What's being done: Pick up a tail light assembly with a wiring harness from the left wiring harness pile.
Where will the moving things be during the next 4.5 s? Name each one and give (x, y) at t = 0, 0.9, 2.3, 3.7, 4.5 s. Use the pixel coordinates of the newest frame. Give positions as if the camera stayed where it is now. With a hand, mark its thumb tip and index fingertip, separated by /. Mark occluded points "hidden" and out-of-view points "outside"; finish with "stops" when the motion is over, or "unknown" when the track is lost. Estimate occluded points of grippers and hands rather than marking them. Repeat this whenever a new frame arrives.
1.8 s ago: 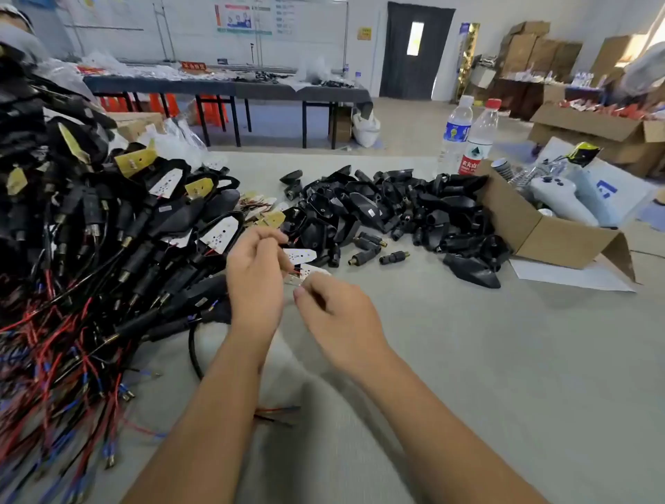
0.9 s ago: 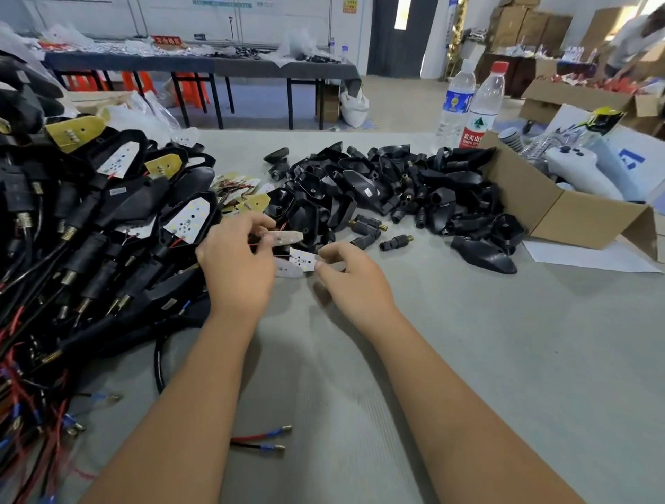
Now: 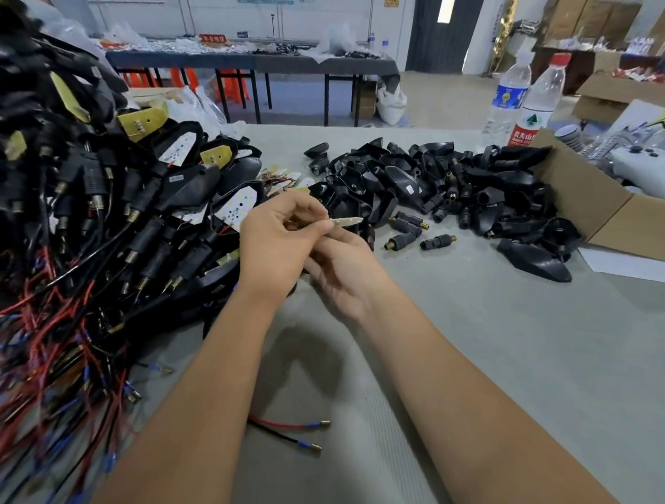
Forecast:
LED board with wiring harness: hidden hidden (312, 210) (554, 210) (598, 242)
white LED board with red and black wires: (345, 221) (347, 283) stops
left hand: (326, 226)/(326, 214) (201, 208)/(215, 192) (262, 198)/(277, 206) (428, 208)/(425, 181) (385, 232)/(369, 247)
right hand: (299, 239)/(288, 223) (257, 261)/(246, 213) (301, 250)/(303, 243) (411, 221)/(402, 225) (462, 220)/(445, 229)

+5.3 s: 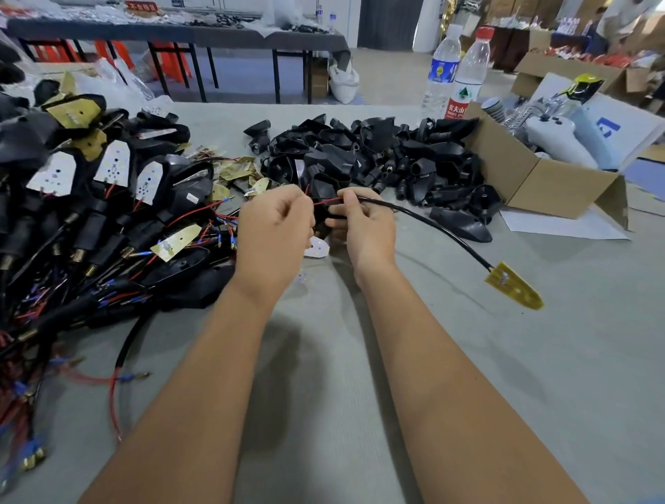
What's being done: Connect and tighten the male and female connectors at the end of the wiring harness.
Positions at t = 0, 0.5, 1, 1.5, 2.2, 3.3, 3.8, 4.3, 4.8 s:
LED board with wiring harness: (513, 285) (504, 313) (509, 334) (523, 268) (540, 272) (473, 258) (477, 231) (420, 206) (388, 201)
black tail light housing: hidden (323, 213) (316, 211) (315, 201) (318, 203) (314, 205) (322, 213) (320, 206) (322, 207)
left hand: (303, 204)/(308, 227) (340, 231)/(343, 254) (313, 216)/(300, 196) (322, 218)/(304, 183) (315, 215)/(308, 191) (265, 191)/(295, 182) (304, 200)/(332, 195) (295, 194)/(309, 182) (303, 199)/(329, 196)
right hand: (348, 194)/(336, 197) (368, 189)/(352, 190) (385, 187)/(360, 195) (364, 192)/(353, 199) (354, 197)/(356, 197) (355, 192)/(350, 199) (327, 197)/(329, 211) (334, 197)/(332, 212) (334, 194)/(327, 208)

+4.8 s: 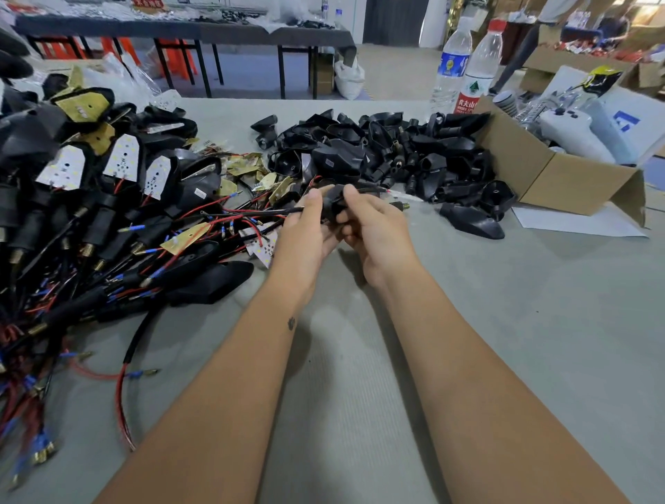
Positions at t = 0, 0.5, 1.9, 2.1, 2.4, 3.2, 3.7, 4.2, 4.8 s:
LED board with wiring harness: (400, 196) (372, 187) (362, 295) (361, 287) (368, 312) (384, 397) (381, 396) (382, 405) (382, 414)
black tail light housing: (332, 202) (331, 193) (357, 300) (359, 291) (362, 305) (373, 376) (372, 378) (373, 386) (373, 395)
black cylindrical connector stem: hidden hidden hidden hidden (393, 208) (390, 207) (372, 198) (369, 197) (394, 202)
left hand: (313, 194)/(339, 191) (278, 185)/(313, 182) (371, 234)/(378, 264) (352, 207)/(357, 239) (304, 177)/(325, 173) (325, 212)/(344, 217) (322, 212)/(342, 213) (324, 207)/(338, 208) (352, 214)/(359, 219)
right hand: (344, 188)/(338, 203) (379, 180)/(374, 203) (349, 197)/(331, 214) (347, 197)/(348, 220) (324, 230)/(327, 251) (392, 213)/(381, 189) (370, 201)/(365, 189) (383, 183)/(377, 190) (410, 180)/(391, 188)

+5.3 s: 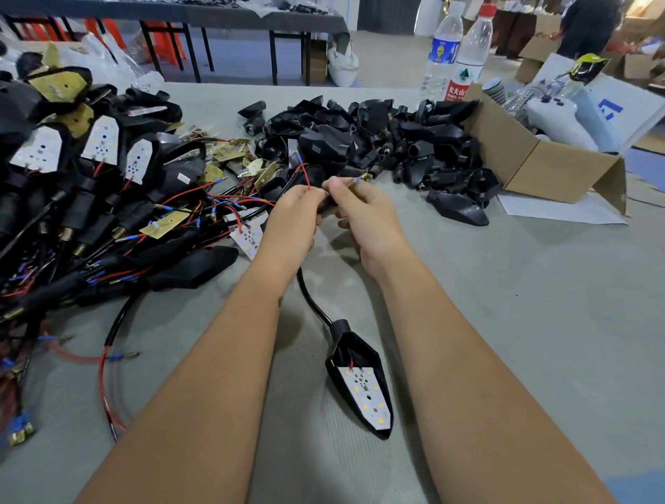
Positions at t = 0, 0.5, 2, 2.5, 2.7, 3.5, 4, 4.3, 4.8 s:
LED board with wiring harness: (365, 396) (360, 384) (374, 407) (378, 402) (375, 382) (376, 392) stops
black cylindrical connector stem: (332, 194) (338, 190) (341, 201) (346, 195) (361, 187) (357, 186) (355, 189) (345, 190) (349, 183)
left hand: (321, 189)/(328, 201) (320, 182)/(321, 208) (307, 185)/(319, 175) (316, 176)/(325, 177) (326, 188)/(335, 191) (322, 198)/(333, 203) (326, 191)/(332, 196) (323, 187)/(329, 189) (297, 185)/(308, 181)
right hand: (334, 176)/(323, 185) (366, 172)/(348, 169) (357, 183)/(346, 178) (361, 182)/(357, 179) (377, 182)/(373, 178) (372, 176)/(371, 174) (364, 175)/(370, 183) (350, 185)/(356, 179) (352, 182)/(359, 175)

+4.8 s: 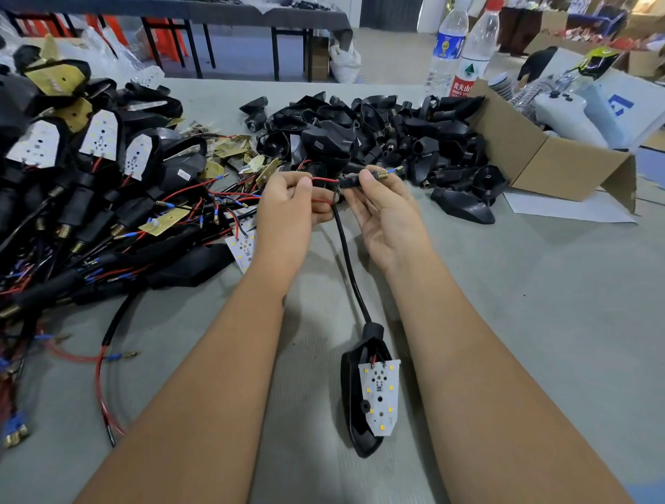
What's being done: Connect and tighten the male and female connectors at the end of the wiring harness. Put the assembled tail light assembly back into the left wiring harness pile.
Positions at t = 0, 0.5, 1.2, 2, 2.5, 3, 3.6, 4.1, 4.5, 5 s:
LED board with wiring harness: (379, 395) (377, 394) (353, 383) (312, 365) (310, 358) (311, 357) (311, 334) (304, 302) (323, 264) (321, 264)
black tail light housing: (365, 390) (363, 390) (337, 381) (295, 360) (295, 356) (295, 355) (295, 330) (291, 296) (308, 264) (307, 261)
black cylindrical connector stem: (353, 180) (352, 179) (353, 185) (364, 184) (358, 195) (347, 197) (352, 206) (349, 201) (352, 209) (351, 208)
left hand: (300, 182)/(311, 178) (324, 189)/(325, 181) (330, 197)/(337, 191) (332, 206)/(345, 193) (331, 201)/(331, 182) (323, 201)/(333, 188) (344, 201)/(350, 222) (339, 193)/(344, 225) (346, 209)/(352, 232) (343, 210)/(355, 235)
right hand: (356, 178)/(363, 172) (356, 178)/(364, 171) (359, 169)/(356, 178) (393, 172)/(374, 171) (370, 172)/(362, 189) (354, 176)/(348, 189) (407, 172)/(387, 179) (379, 173)/(369, 176) (413, 172)/(401, 174) (357, 174)/(350, 193)

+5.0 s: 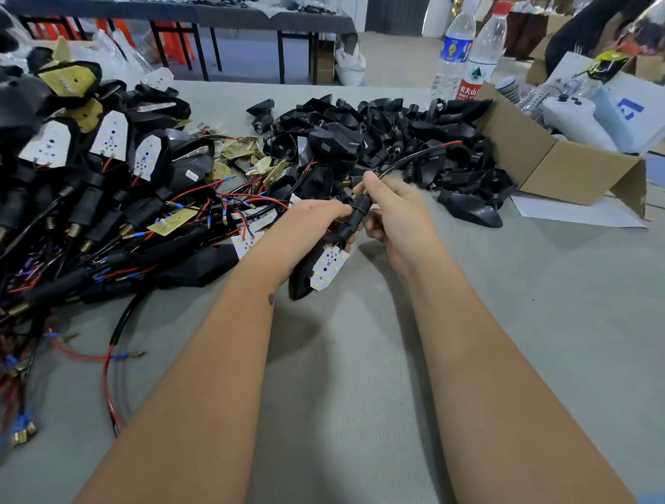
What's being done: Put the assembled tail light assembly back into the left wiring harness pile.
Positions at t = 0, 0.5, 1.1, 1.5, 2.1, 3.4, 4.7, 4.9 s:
LED board with wiring harness: (328, 266) (345, 189) (329, 175) (328, 187) (331, 188) (315, 176) (66, 55) (75, 60)
black tail light housing: (314, 263) (332, 177) (321, 160) (332, 175) (329, 178) (311, 171) (66, 52) (72, 54)
black cylindrical connector stem: (359, 210) (398, 181) (377, 182) (389, 186) (390, 190) (375, 188) (77, 138) (79, 142)
left hand: (351, 211)/(363, 237) (338, 196)/(328, 167) (317, 178)/(285, 144) (334, 183)/(311, 167) (336, 188)/(312, 180) (305, 170)/(274, 151) (59, 55)/(51, 38) (43, 36)/(2, 7)
right hand: (365, 175)/(357, 194) (425, 171)/(430, 176) (371, 175)/(380, 165) (367, 180)/(382, 168) (362, 188)/(374, 185) (396, 176)/(388, 178) (86, 191)/(54, 151) (104, 196)/(84, 170)

